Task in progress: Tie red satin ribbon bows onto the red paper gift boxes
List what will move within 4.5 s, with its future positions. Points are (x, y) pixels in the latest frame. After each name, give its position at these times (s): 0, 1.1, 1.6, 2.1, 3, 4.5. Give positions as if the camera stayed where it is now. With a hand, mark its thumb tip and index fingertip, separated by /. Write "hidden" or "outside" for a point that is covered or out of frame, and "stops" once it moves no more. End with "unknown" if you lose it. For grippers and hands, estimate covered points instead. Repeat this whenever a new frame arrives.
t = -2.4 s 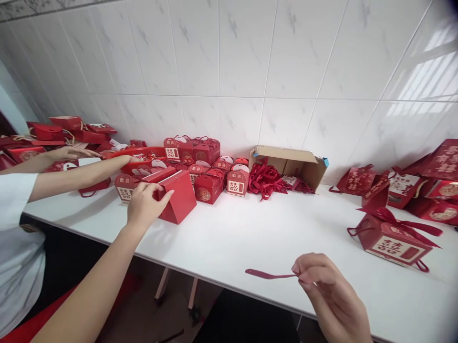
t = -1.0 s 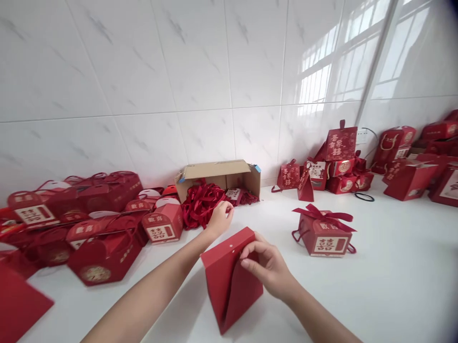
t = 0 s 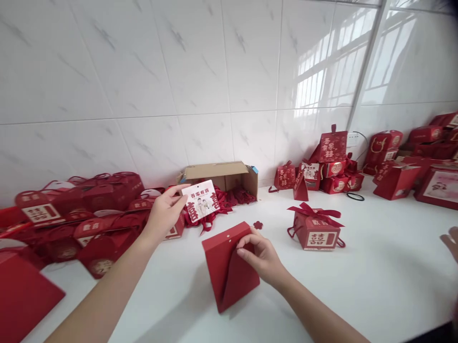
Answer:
red triangular paper gift box: (230, 267) (210, 274) (217, 266) (222, 261) (225, 261) (214, 281)
red satin ribbon: (229, 270) (207, 275) (214, 266) (217, 261) (220, 257) (213, 269)
white and red printed card: (200, 201) (177, 235) (174, 226) (175, 228) (185, 241) (213, 263)
left hand: (192, 194)/(190, 185) (159, 228)/(168, 225) (158, 219)/(161, 216) (155, 222)/(157, 219) (174, 253)/(179, 246) (212, 247)/(217, 248)
right hand: (237, 249)/(238, 251) (222, 256)/(225, 257) (230, 249)/(232, 249) (234, 246)/(235, 246) (235, 245)/(235, 245) (224, 261)/(224, 263)

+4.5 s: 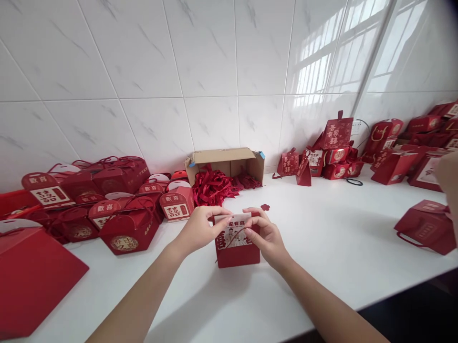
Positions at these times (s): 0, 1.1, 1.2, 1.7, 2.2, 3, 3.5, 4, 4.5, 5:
red triangular paper gift box: (238, 246) (226, 259) (225, 260) (232, 258) (236, 254) (237, 250) (237, 249) (238, 249) stops
red satin ribbon: (235, 236) (221, 249) (221, 249) (229, 242) (219, 233) (233, 234) (237, 235) (234, 243) (230, 238) (230, 238)
white and red printed card: (235, 232) (228, 245) (227, 245) (234, 243) (236, 248) (238, 246) (238, 247) (244, 245) stops
left hand: (234, 218)/(237, 220) (222, 227)/(216, 235) (222, 229)/(217, 236) (238, 251)/(219, 230) (203, 225)/(199, 233) (229, 231)/(242, 231) (240, 233)/(245, 230) (234, 243)/(244, 241) (233, 239)/(239, 236) (237, 239)/(239, 238)
right hand: (246, 229)/(245, 232) (233, 233)/(230, 234) (233, 234)/(229, 234) (238, 232)/(246, 230) (244, 238)/(251, 236) (249, 242)/(256, 237) (251, 241)/(257, 236) (250, 239)/(257, 236) (246, 239)/(255, 238) (245, 239)/(243, 227)

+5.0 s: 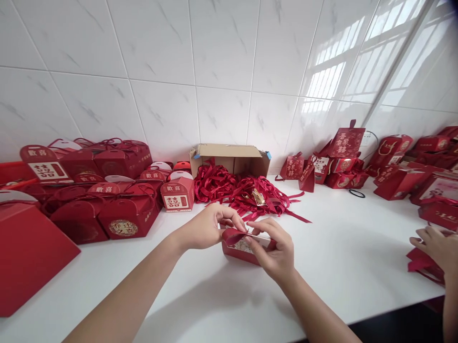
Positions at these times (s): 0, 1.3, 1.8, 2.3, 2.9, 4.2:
red triangular paper gift box: (243, 249) (246, 246) (251, 245) (246, 250) (384, 220) hidden
red satin ribbon: (233, 235) (239, 229) (242, 224) (237, 224) hidden hidden
white and red printed card: (246, 244) (249, 239) (253, 237) (249, 240) (384, 209) hidden
left hand: (241, 237)/(243, 236) (245, 232)/(247, 229) (249, 226)/(250, 224) (240, 232)/(232, 217) (233, 261)/(237, 238) (194, 216)/(200, 206)
right hand: (248, 238)/(248, 226) (250, 229)/(254, 227) (255, 228)/(254, 223) (254, 258)/(254, 230) (326, 204)/(359, 197) unknown

